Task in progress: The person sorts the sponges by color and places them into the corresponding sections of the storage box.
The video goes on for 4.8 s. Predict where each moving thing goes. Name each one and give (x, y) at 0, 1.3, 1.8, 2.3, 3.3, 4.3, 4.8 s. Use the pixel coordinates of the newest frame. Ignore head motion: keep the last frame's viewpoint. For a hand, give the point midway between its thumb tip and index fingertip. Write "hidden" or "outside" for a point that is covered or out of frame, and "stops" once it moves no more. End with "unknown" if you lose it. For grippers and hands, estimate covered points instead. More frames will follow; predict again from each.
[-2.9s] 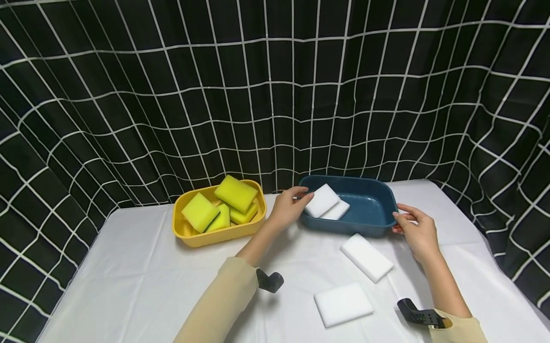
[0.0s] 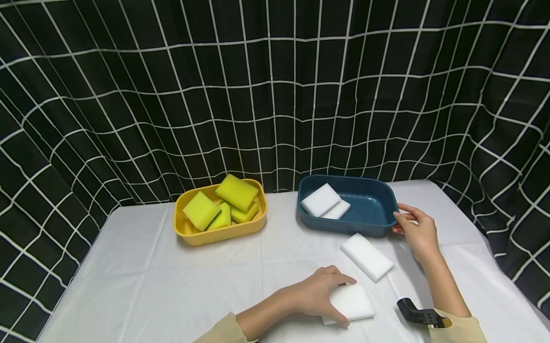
white rectangular sponge: (348, 303) (349, 280) (352, 259) (353, 239) (350, 208) (351, 193) (349, 209)
left hand: (356, 290) (355, 268) (358, 250) (359, 232) (354, 205) (355, 190) (357, 191)

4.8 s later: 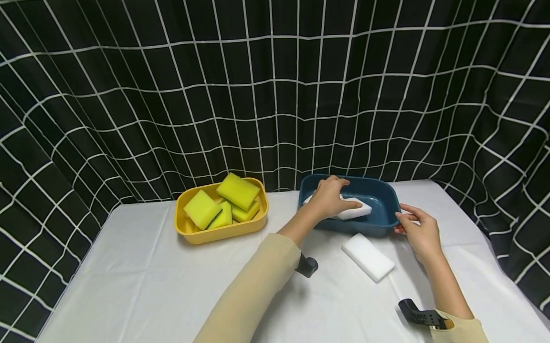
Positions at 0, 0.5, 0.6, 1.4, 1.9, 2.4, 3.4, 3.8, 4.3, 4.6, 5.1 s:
left hand: (359, 191) (360, 195) (360, 196) (361, 210) (368, 228) (367, 241) (365, 248) (365, 248) (364, 247) stops

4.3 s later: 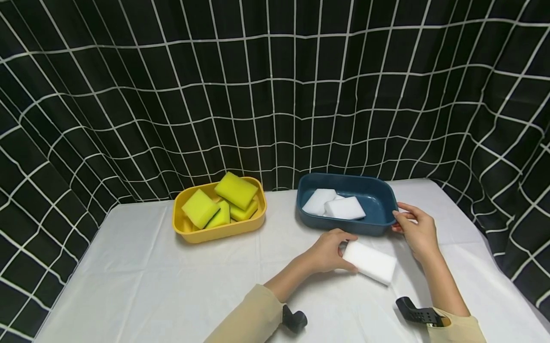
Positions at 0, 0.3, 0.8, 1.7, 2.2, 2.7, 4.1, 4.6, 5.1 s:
white rectangular sponge: (370, 262) (368, 262) (367, 258) (368, 232) (363, 215) (351, 201) (337, 196) stops
left hand: (362, 246) (360, 246) (359, 243) (357, 221) (352, 208) (343, 197) (331, 192) (331, 194) (332, 202)

